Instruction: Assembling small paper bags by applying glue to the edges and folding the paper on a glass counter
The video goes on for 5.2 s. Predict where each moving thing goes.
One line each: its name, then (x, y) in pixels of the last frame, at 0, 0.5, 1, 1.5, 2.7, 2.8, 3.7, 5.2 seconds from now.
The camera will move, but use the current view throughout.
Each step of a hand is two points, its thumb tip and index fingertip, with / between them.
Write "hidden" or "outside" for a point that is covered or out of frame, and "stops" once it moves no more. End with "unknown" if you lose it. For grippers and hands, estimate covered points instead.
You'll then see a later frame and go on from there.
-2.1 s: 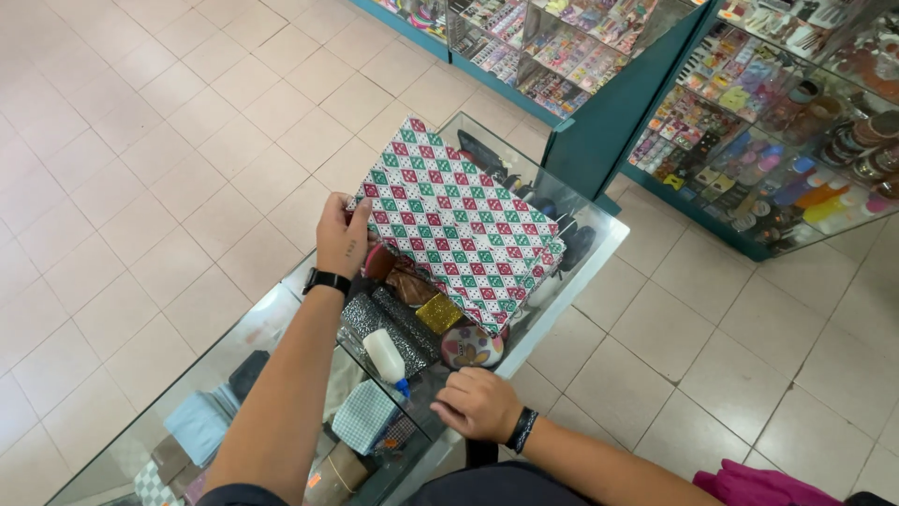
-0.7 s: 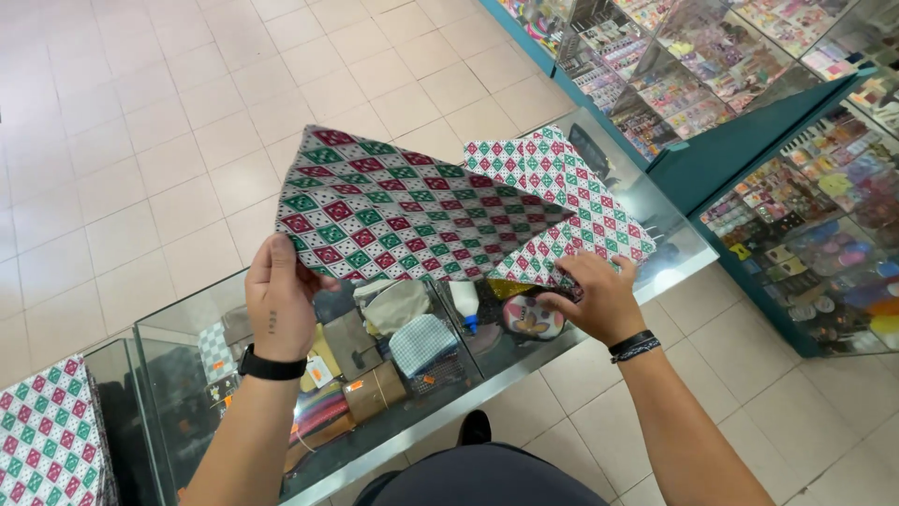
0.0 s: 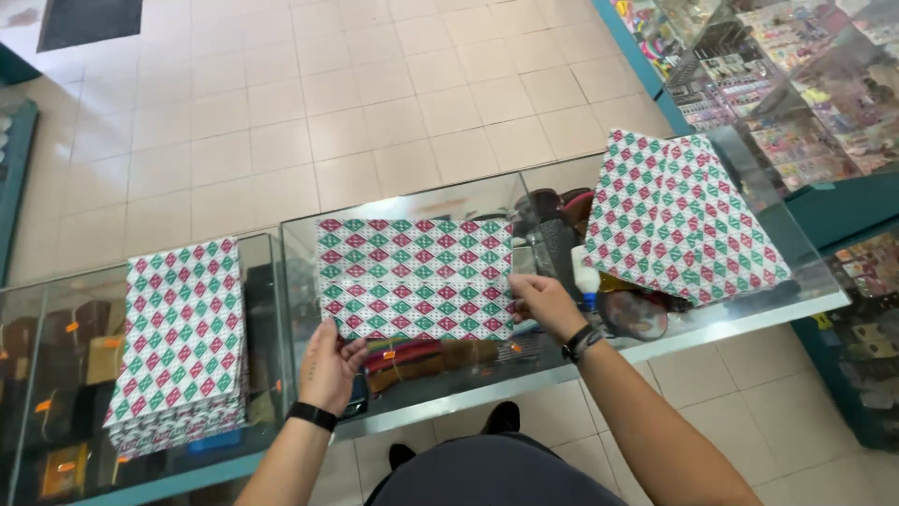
red and green diamond-patterned paper bag: (416, 278) (374, 346) (368, 351) (388, 330) (400, 330) (398, 330) (396, 331) (383, 415)
white glue bottle with blue cap: (586, 274) (586, 274) (591, 265) (527, 268) (467, 236) (472, 242) (511, 299) (534, 268)
left hand: (330, 324)/(337, 323) (310, 392)/(296, 373) (402, 396)/(404, 366) (443, 342)/(431, 309) (476, 338)/(444, 263) (478, 340)/(444, 263) (477, 340)/(445, 263) (383, 401)/(363, 360)
right hand: (511, 283)/(508, 280) (450, 319)/(468, 337) (579, 266)/(607, 269) (518, 265)/(522, 257) (446, 244)/(456, 236) (449, 250)/(460, 243) (486, 306)/(498, 299) (420, 454)/(458, 459)

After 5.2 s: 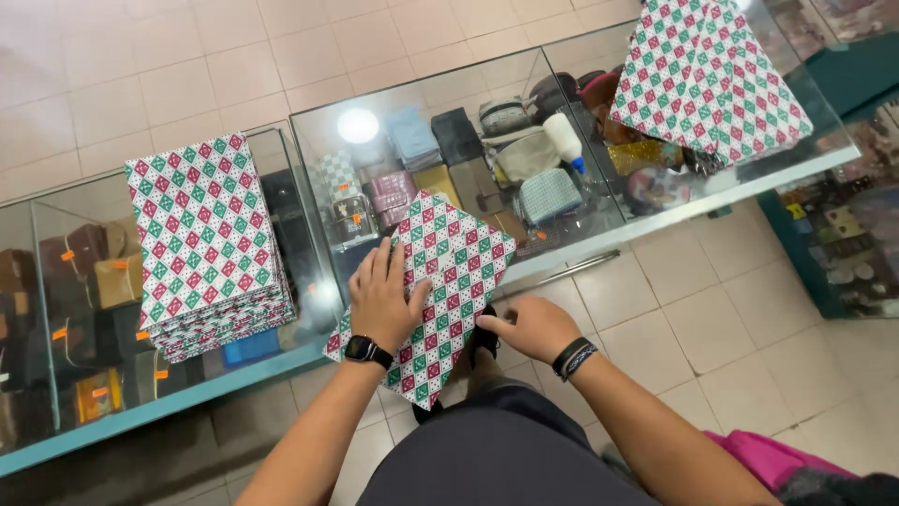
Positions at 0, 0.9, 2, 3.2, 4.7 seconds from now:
red and green diamond-patterned paper bag: (428, 295) (478, 300) (495, 282) (487, 287) (489, 275)
left hand: (428, 281)/(400, 246) (454, 294)/(439, 236) (454, 257)/(455, 240) (455, 262)/(462, 240) (439, 292)/(423, 282)
right hand: (476, 319)/(506, 327) (512, 290)/(508, 287) (481, 253)/(477, 230) (481, 248)/(469, 236) (496, 244)/(514, 208)

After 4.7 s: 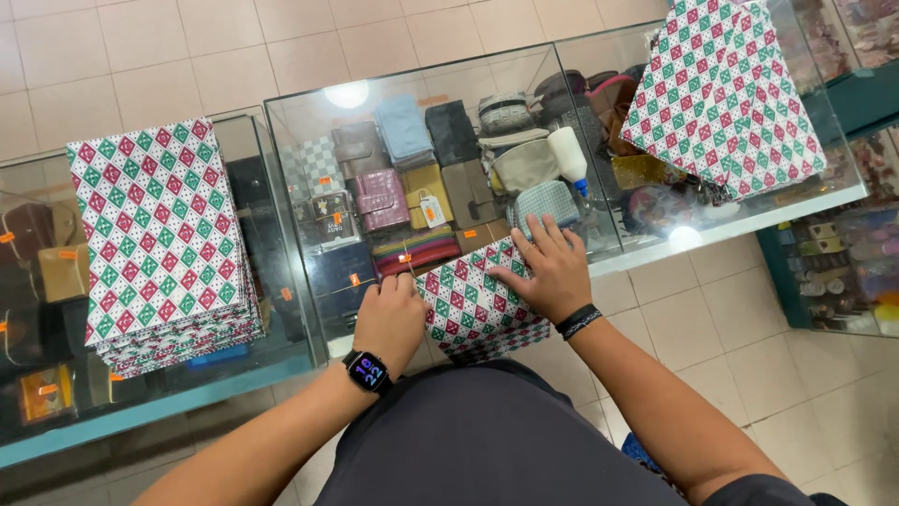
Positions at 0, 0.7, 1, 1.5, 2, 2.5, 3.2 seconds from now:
left hand: (426, 311)/(410, 300) (462, 295)/(476, 270) (461, 300)/(482, 271) (475, 294)/(493, 262) (473, 297)/(489, 255) (469, 295)/(486, 256) (417, 320)/(421, 283)
right hand: (491, 268)/(513, 231) (496, 272)/(489, 253) (497, 268)/(489, 247) (497, 272)/(488, 247) (506, 275)/(494, 244) (511, 266)/(509, 232) (512, 265)/(515, 227)

